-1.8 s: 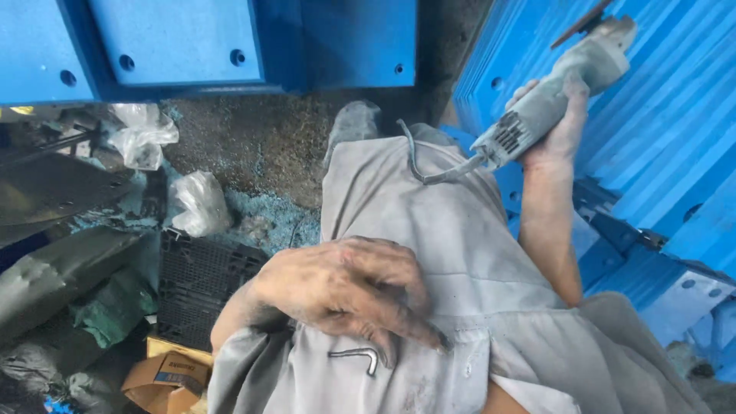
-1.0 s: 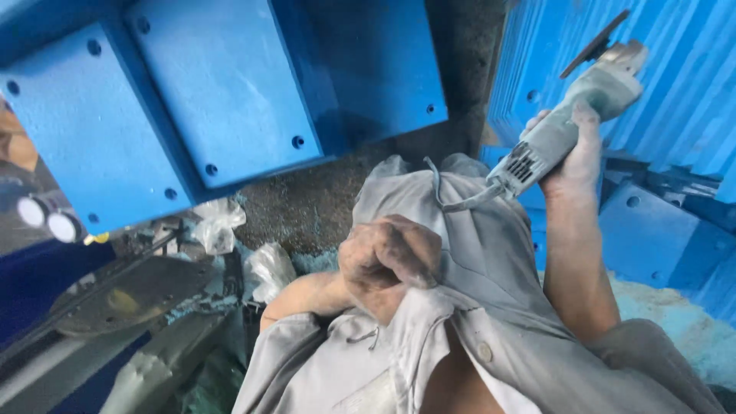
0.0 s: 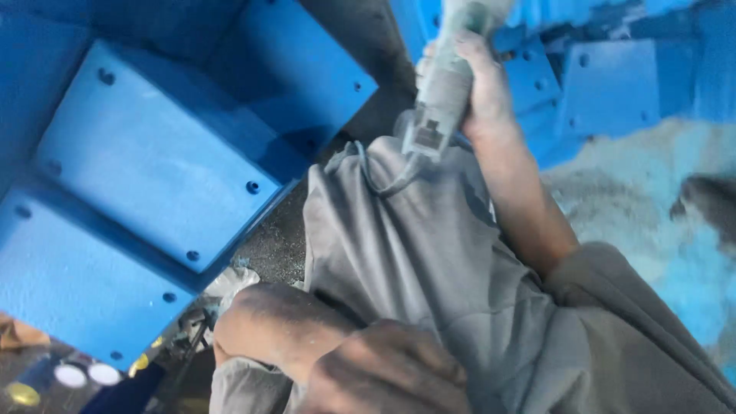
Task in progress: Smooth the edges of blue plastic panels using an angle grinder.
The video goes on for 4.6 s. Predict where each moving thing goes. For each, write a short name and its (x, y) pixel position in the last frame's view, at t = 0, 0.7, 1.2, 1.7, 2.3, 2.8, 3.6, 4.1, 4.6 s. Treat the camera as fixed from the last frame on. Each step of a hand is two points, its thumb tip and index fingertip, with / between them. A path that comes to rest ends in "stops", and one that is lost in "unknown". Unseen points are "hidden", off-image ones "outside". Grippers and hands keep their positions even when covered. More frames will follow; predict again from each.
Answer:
gray angle grinder with green disc: (451, 75) (433, 65) (545, 25) (584, 19) (544, 29) (523, 25) (530, 26) (524, 19) (505, 28)
blue plastic panel with corner holes: (293, 75) (293, 75) (293, 75) (293, 75) (293, 75) outside outside outside (360, 25)
right hand: (462, 33)/(436, 36) (444, 25)/(418, 28) (550, 23)/(523, 26) (578, 9)/(574, 5) (536, 25)/(531, 32) (519, 24)/(509, 31) (522, 21)/(520, 24) (512, 23)/(514, 19) (493, 41)/(498, 29)

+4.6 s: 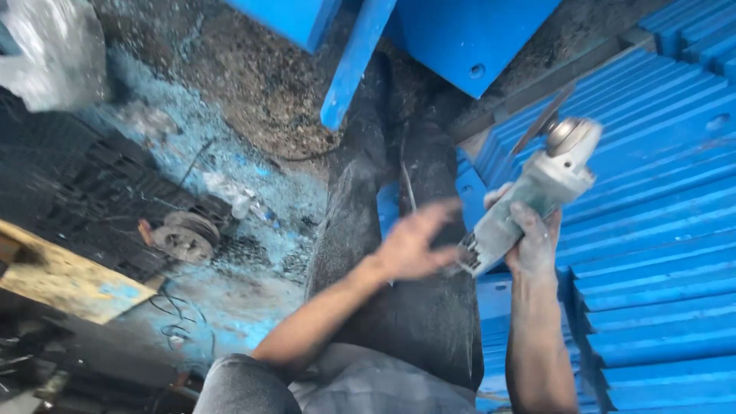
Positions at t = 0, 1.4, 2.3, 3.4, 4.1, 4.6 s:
gray angle grinder with green disc: (535, 193) (407, 174) (412, 122) outside (458, 78) (447, 31)
blue plastic panel with corner holes: (359, 58) (398, 57) (398, 46) (393, 25) outside outside
left hand: (458, 246)/(452, 203) (394, 77)/(384, 32) (374, 85)/(373, 44) (362, 69)/(364, 30) (364, 74)/(355, 29) (368, 82)/(360, 26)
right hand: (515, 209)/(527, 177) (398, 212)/(428, 173) (405, 170)/(416, 134) (446, 71)/(495, 3) (465, 130)/(488, 68) (454, 81)/(478, 23)

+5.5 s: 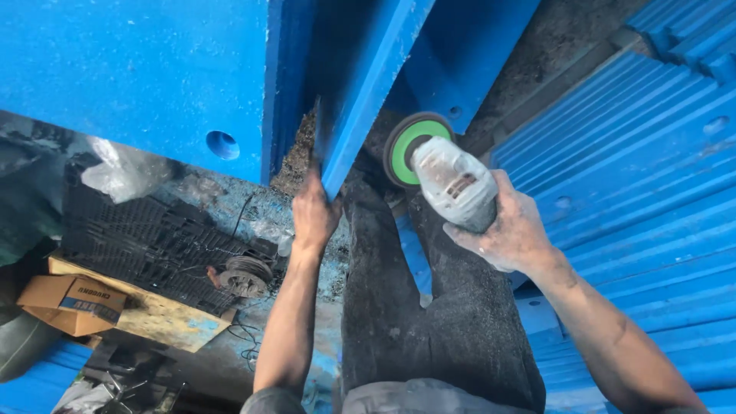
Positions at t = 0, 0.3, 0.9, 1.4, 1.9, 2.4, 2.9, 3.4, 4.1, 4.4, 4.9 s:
gray angle grinder with green disc: (449, 182) (406, 184) (425, 68) (432, 31) (388, 161) (437, 43) outside (418, 175) (515, 204) (550, 200) (599, 213)
blue plastic panel with corner holes: (366, 92) (370, 76) (362, 33) (361, 42) (363, 70) (349, 94) (339, 54) (319, 36) (356, 24) outside (563, 47)
left hand: (335, 198)/(311, 156) (337, 194)/(315, 155) (333, 190)/(310, 154) (328, 191)/(310, 159) (325, 194)/(306, 159) (325, 195)/(302, 159) (319, 187)/(302, 154) (318, 184)/(298, 157) outside outside (398, 146)/(417, 89)
right hand: (446, 233)/(473, 179) (422, 228)/(438, 173) (444, 125)/(476, 41) (452, 93)/outside (414, 203)/(429, 147) (433, 123)/(473, 54) (441, 54)/outside (414, 229)/(437, 175) (492, 236)/(525, 199) (524, 222)/(547, 194) (562, 234)/(590, 207)

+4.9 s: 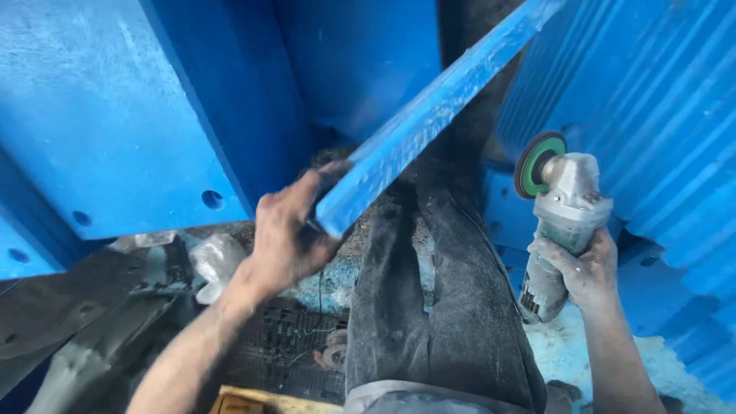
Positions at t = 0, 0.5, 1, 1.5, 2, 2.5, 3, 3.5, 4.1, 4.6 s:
gray angle grinder with green disc: (563, 219) (540, 237) (376, 232) (389, 193) (484, 137) (358, 194) (538, 38) (444, 40) (395, 79) (450, 12)
blue plastic panel with corner holes: (425, 121) (380, 128) (357, 160) (346, 165) (355, 148) (353, 124) (361, 111) (360, 106) stops
left hand: (344, 209)/(340, 171) (337, 178)/(331, 155) (358, 192)/(341, 158) (354, 193)/(333, 160) (347, 193)/(336, 162) (334, 192)/(328, 168) (330, 184)/(328, 169) (332, 186)/(327, 172) (331, 188)/(325, 169) (327, 194)/(323, 178)
right hand: (538, 245)/(557, 215) (505, 268)/(543, 231) (376, 271)/(395, 227) (388, 241)/(405, 201) (465, 171)/(485, 128) (381, 230)/(386, 175) (500, 69)/outside (454, 110)/(467, 24) (429, 125)/(441, 57) (456, 70)/outside

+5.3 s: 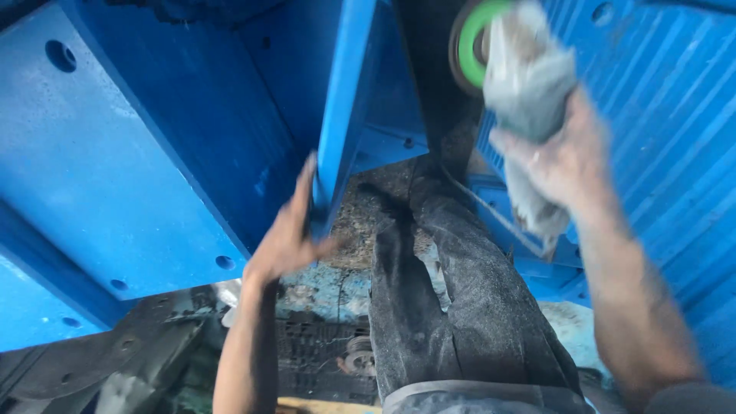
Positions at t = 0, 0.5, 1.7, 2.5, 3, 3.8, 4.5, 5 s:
gray angle grinder with green disc: (527, 98) (500, 157) (502, 144) (541, 182) (552, 180) (420, 172) (399, 183) (470, 158)
blue plastic panel with corner holes: (348, 103) (346, 61) (383, 88) (421, 64) (384, 66) (367, 120) (366, 107) (370, 92)
left hand: (345, 226)/(311, 151) outside (381, 136)/(373, 102) (434, 104)/(408, 71) (379, 152)/(357, 127) (360, 162)/(350, 141) (376, 169)/(356, 152) (378, 189)/(345, 143)
right hand: (492, 140)/(547, 76) (483, 192)/(524, 147) (481, 189)/(517, 143) (512, 209)/(547, 178) (520, 205)/(556, 173) (420, 212)/(439, 166) (409, 219)/(418, 170) (453, 195)/(479, 148)

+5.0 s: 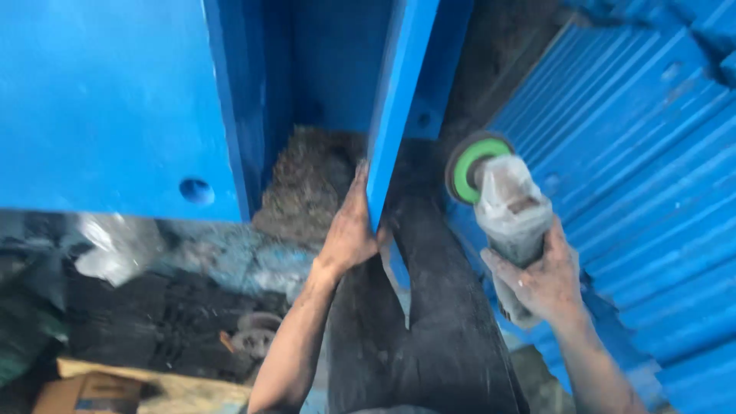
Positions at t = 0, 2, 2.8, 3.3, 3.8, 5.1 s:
gray angle grinder with green disc: (511, 216) hidden (450, 148) (453, 147) (429, 125) (427, 113)
blue plastic panel with corner holes: (400, 103) hidden outside (188, 79) outside hidden

